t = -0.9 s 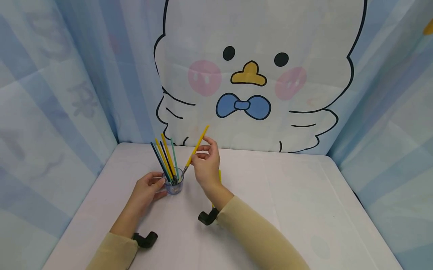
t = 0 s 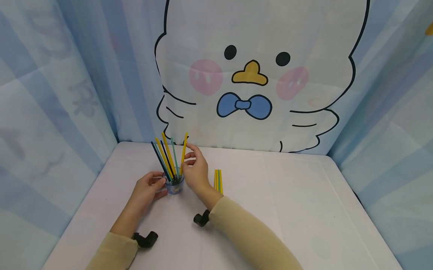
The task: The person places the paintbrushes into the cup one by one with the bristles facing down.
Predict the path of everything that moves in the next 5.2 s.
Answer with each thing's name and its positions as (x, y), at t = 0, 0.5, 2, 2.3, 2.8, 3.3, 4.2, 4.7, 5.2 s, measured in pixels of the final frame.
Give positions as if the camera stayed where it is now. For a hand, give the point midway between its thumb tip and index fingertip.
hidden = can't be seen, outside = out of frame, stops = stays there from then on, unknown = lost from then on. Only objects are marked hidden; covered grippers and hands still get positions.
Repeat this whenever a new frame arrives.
wide yellow paintbrush: (221, 186) (221, 186) (221, 186) (221, 186) (221, 186) (221, 186) (221, 186) (221, 186) (228, 203)
right hand: (186, 153) (185, 160) (204, 165) (209, 167) (217, 168) (224, 170) (224, 179) (223, 182) (224, 183)

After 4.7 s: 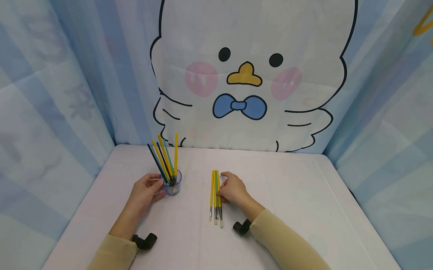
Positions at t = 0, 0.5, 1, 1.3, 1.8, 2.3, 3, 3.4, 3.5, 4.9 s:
wide yellow paintbrush: (220, 199) (220, 199) (221, 199) (221, 198) (222, 196) (219, 191) (215, 181) (211, 175) (211, 174) (195, 154)
right hand: (220, 183) (221, 183) (221, 184) (222, 183) (222, 181) (221, 176) (220, 167) (218, 162) (217, 161) (203, 144)

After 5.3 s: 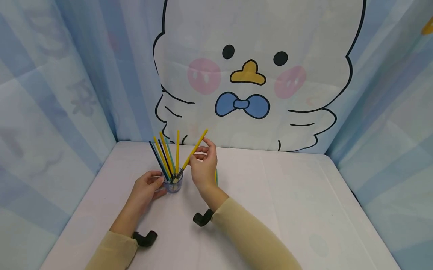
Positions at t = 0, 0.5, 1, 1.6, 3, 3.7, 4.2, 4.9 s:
wide yellow paintbrush: (190, 156) (185, 159) (182, 161) stops
right hand: (199, 146) (191, 149) (187, 150) (186, 157) (206, 158) (216, 164) (220, 169) (221, 178)

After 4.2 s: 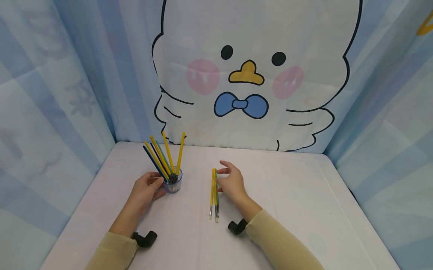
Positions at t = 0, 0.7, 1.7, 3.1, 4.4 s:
thin teal paintbrush: (218, 194) (218, 194) (218, 194) (222, 192) (208, 173)
right hand: (219, 169) (220, 178) (219, 180) (220, 180) (213, 161)

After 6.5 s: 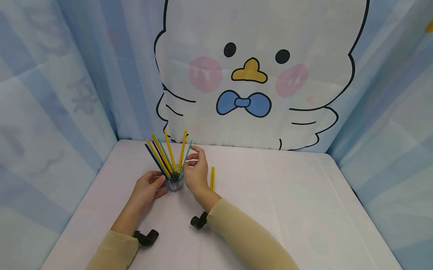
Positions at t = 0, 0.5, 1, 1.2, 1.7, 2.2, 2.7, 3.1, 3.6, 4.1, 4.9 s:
yellow paintbrush: (214, 181) (214, 181) (214, 181) (214, 181) (214, 181) (214, 181) (214, 181) (214, 181) (217, 197) stops
right hand: (189, 154) (190, 156) (199, 158) (202, 159) (209, 162) (216, 166) (217, 171) (216, 175) stops

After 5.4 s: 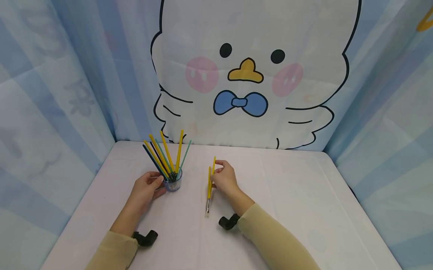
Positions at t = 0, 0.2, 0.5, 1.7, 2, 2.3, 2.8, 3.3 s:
yellow paintbrush: (211, 185) (209, 180) (207, 173) (193, 158) (187, 162) stops
right hand: (214, 169) (215, 164) (216, 159) (202, 147) (195, 151) (192, 153) (190, 154) (194, 159)

